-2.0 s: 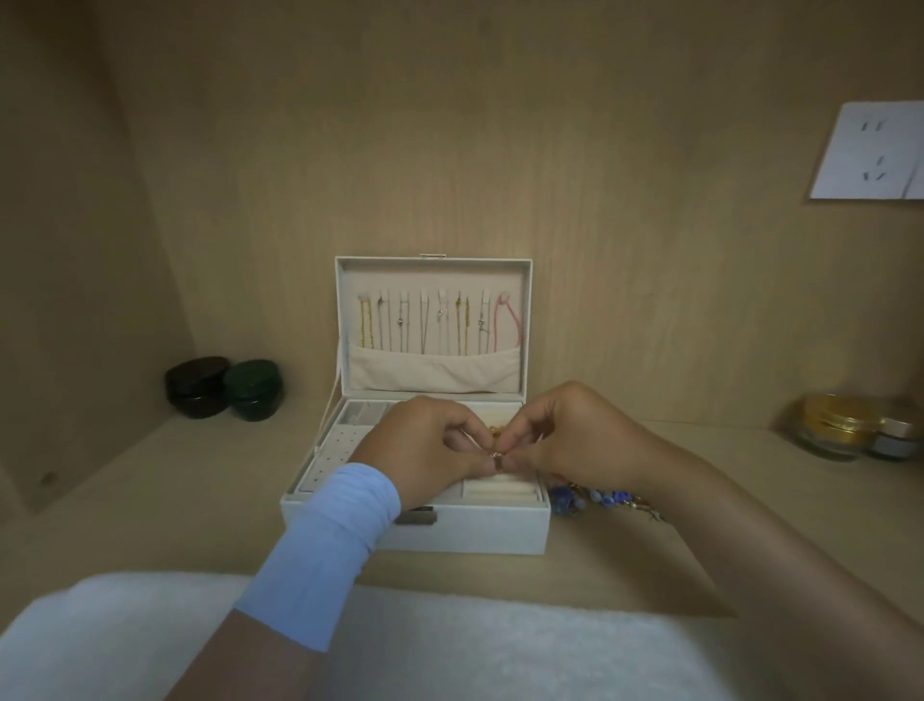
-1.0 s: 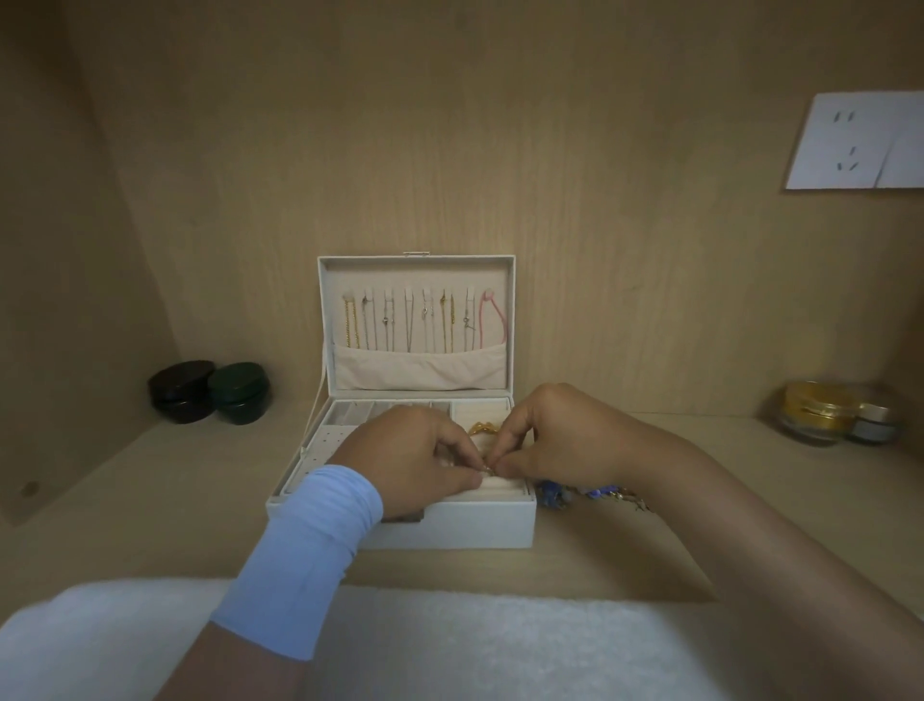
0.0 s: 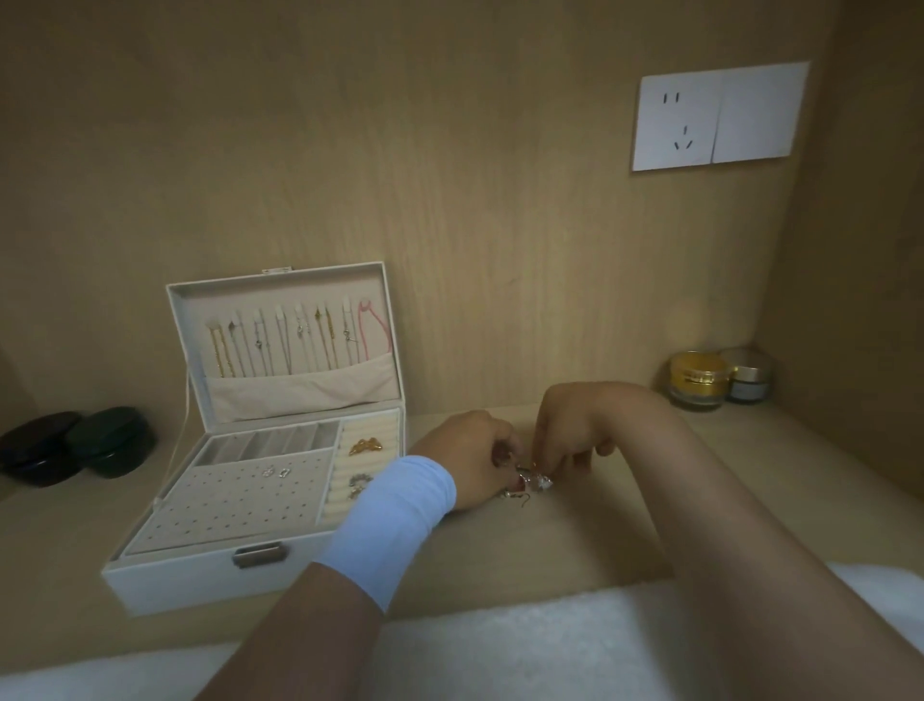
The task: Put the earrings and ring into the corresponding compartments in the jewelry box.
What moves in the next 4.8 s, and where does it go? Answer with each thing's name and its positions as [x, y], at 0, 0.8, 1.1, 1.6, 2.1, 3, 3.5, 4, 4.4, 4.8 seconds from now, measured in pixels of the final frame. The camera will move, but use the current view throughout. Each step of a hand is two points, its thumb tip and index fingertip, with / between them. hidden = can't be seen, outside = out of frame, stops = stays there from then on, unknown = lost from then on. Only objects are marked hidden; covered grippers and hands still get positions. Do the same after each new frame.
gold ring: [541, 481] [490, 429] [497, 429] [413, 391] [359, 411] [370, 430] stops
left hand: [516, 469]/[524, 457] [487, 414]/[484, 412] [487, 456]/[485, 435] [418, 407]/[420, 388] [357, 416]/[353, 399] [359, 424]/[368, 424] [448, 404]/[456, 400] [508, 462]/[519, 462] [510, 468]/[520, 465] [497, 440]/[516, 432]
right hand: [545, 477]/[546, 469] [488, 415]/[492, 419] [494, 421]/[495, 425] [417, 388]/[424, 388] [355, 414]/[354, 408] [380, 425]/[369, 427] [522, 435]/[511, 429] [522, 480]/[535, 465] [523, 483]/[523, 462] [523, 450]/[528, 455]

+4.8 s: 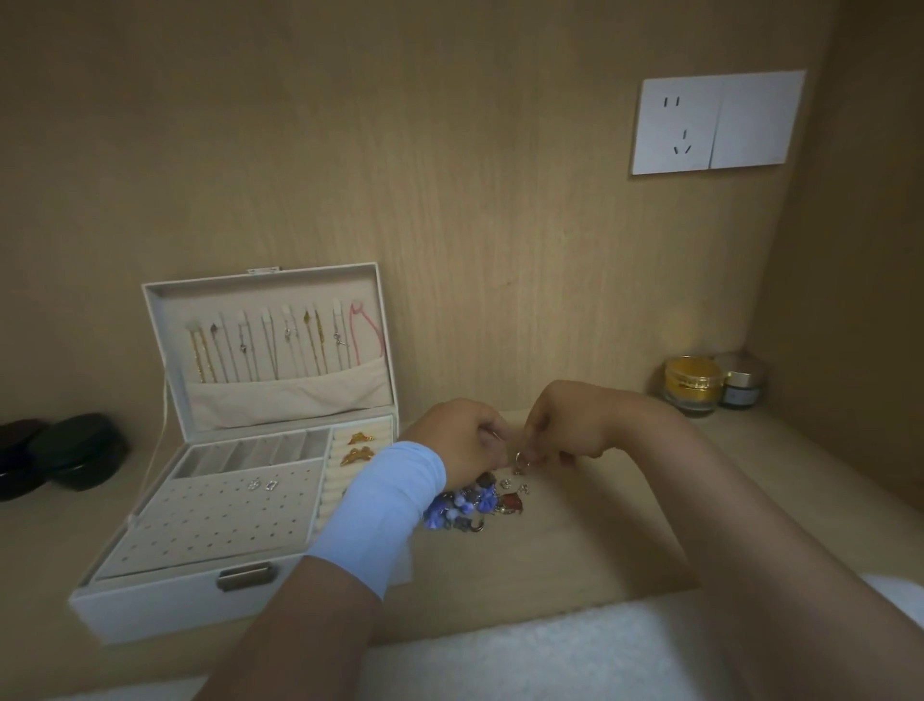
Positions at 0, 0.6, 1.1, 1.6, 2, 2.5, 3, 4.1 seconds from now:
thin metal ring: [520, 463] [434, 400] [374, 373] [347, 384] [351, 426] [354, 430] [361, 420] hidden
left hand: [495, 448]/[515, 440] [435, 395]/[430, 389] [376, 381]/[375, 376] [349, 388]/[344, 388] [341, 426]/[350, 421] [348, 431]/[357, 425] [352, 428]/[364, 428] [480, 423]/[491, 414]
right hand: [522, 459]/[527, 463] [432, 398]/[435, 393] [371, 374]/[376, 369] [349, 388]/[349, 384] [353, 427]/[353, 421] [359, 427]/[351, 427] [376, 414]/[363, 419] [488, 424]/[495, 435]

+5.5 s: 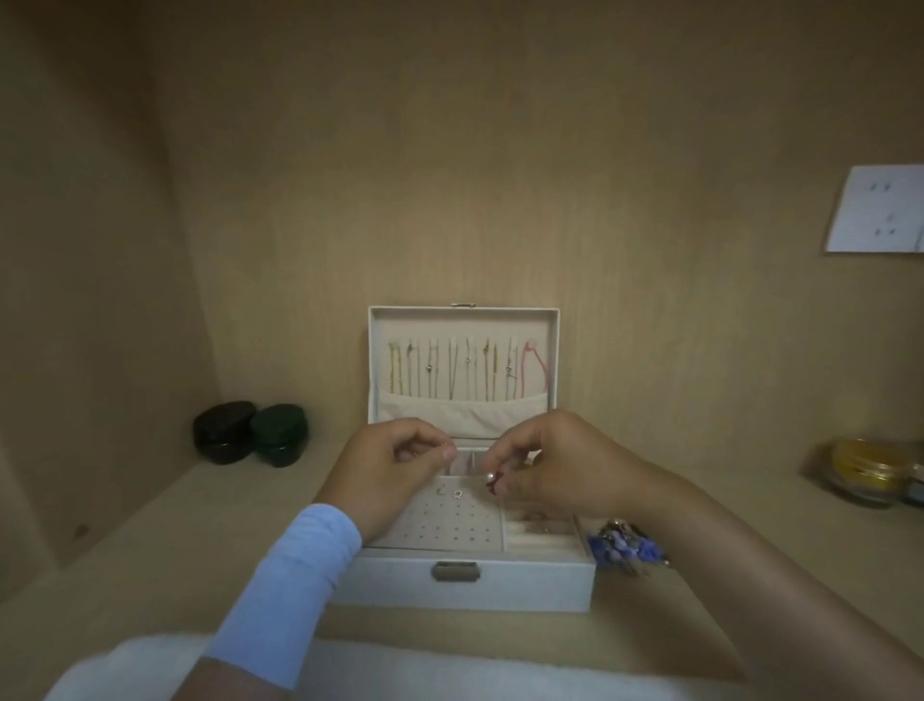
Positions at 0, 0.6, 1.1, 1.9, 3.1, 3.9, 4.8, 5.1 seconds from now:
gold clover earring: [453, 451] [435, 458] [414, 460] [377, 488] hidden [386, 502] stops
red earring with crystal stud: [492, 481] [454, 517] [454, 517] hidden [445, 510] [404, 441] [399, 437] [396, 445]
left hand: [452, 453]/[454, 450] [427, 461]/[431, 435] [386, 457]/[398, 447] [354, 482]/[379, 479] [416, 476]/[433, 469] [403, 432]/[411, 436] [396, 435]/[403, 434] [395, 451]/[406, 455]
right hand: [494, 490]/[480, 478] [442, 462]/[441, 442] [409, 468]/[407, 464] [373, 484]/[377, 485] [441, 523]/[434, 514] [403, 449]/[394, 432] [400, 445]/[393, 418] [401, 449]/[391, 434]

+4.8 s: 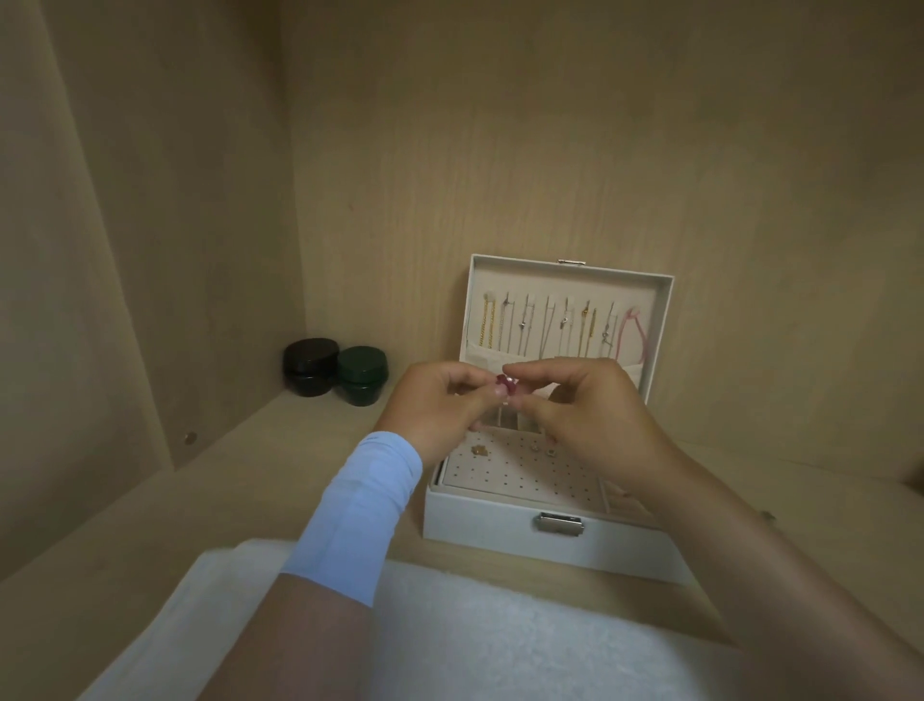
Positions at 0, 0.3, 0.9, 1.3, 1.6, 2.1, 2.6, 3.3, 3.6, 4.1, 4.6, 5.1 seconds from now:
red earring with crystal stud: [507, 386] [503, 394] [487, 429] [488, 430] [488, 440] stops
blue and amber dangling earrings: [745, 533] [745, 533] [745, 533] [745, 533] [745, 533] [745, 533] [745, 533] [746, 508] [762, 507] [743, 491] [746, 450] [753, 436]
left hand: [505, 384]/[510, 383] [502, 399]/[513, 405] [474, 439]/[483, 444] [475, 438]/[486, 441] [477, 435]/[486, 429] [494, 425]/[503, 419] [718, 445]/[721, 445] [745, 490]/[754, 451] [755, 488]/[753, 441] [722, 464]/[746, 456] [725, 431]/[736, 435] [719, 409]/[725, 427]
right hand: [509, 394]/[503, 366] [509, 399]/[499, 382] [491, 422]/[486, 420] [495, 430]/[494, 429] [500, 435]/[484, 437] [550, 407]/[527, 408] [762, 485]/[746, 479] [746, 480]/[743, 459] [748, 469]/[743, 441] [737, 509]/[720, 477] [748, 450]/[721, 442] [742, 415]/[720, 439]

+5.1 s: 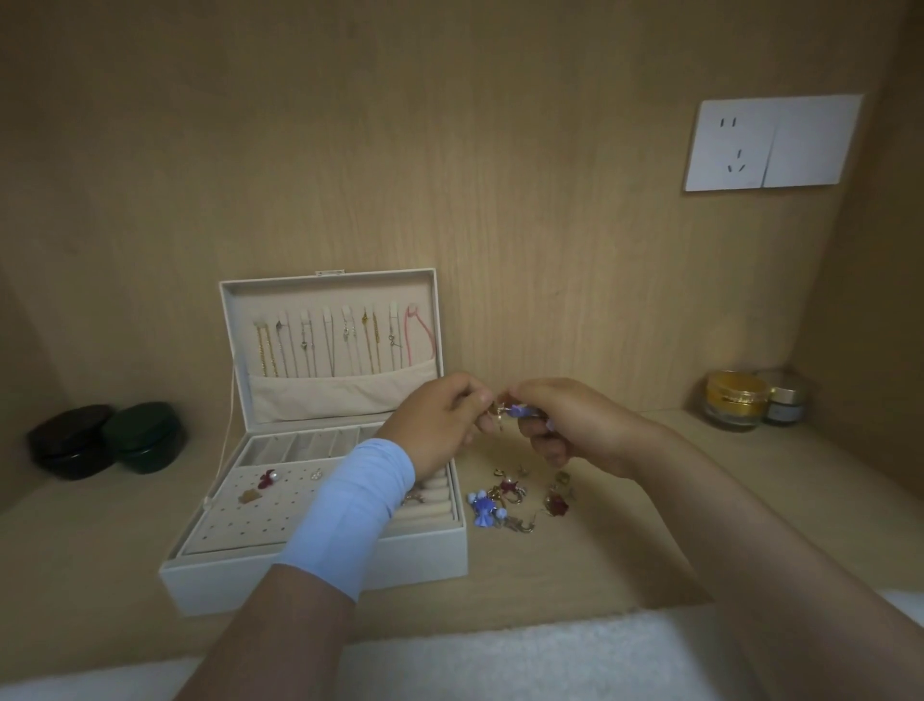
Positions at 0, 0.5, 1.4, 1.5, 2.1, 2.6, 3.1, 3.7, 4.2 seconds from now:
blue and amber dangling earrings: [514, 411] [503, 419] [498, 396] [498, 395] [494, 403] [502, 396] [493, 402] stops
left hand: [485, 392]/[495, 407] [485, 415]/[492, 401] [470, 379]/[481, 414] [475, 379]/[478, 411] [472, 387]/[483, 383] [501, 386]/[490, 374] [469, 370]/[478, 389] [478, 375]/[480, 361] [472, 378]/[483, 360]
right hand: [508, 392]/[497, 419] [507, 427]/[505, 423] [490, 404]/[493, 405] [491, 394]/[489, 398] [494, 396]/[496, 402] [500, 380]/[494, 394] [493, 385]/[493, 396] [489, 401]/[486, 400] [494, 384]/[490, 391]

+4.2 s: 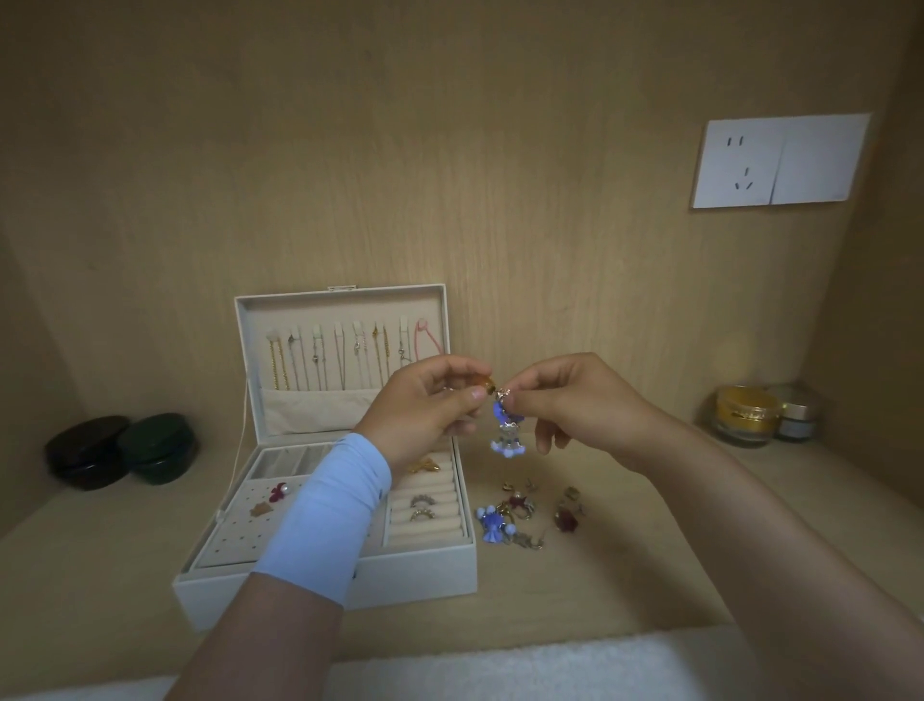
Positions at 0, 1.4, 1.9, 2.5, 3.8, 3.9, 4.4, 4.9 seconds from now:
blue and amber dangling earrings: [502, 412] [532, 505] [530, 501] [310, 402] [332, 456] [330, 459] [318, 452] [311, 449]
dark red flower earring: [566, 520] [568, 523] [543, 463] [362, 403] hidden hidden hidden hidden
left hand: [482, 393]/[493, 375] [532, 491]/[540, 486] [522, 486]/[531, 465] [298, 367]/[325, 374] [291, 440]/[311, 425] [291, 440]/[310, 425] [297, 438]/[313, 429] [298, 426]/[318, 430]
right hand: [504, 399]/[500, 406] [551, 524]/[572, 524] [552, 460]/[537, 467] [377, 409]/[368, 410] [331, 446]/[326, 442] [329, 444]/[327, 442] [315, 438]/[315, 427] [325, 420]/[323, 413]

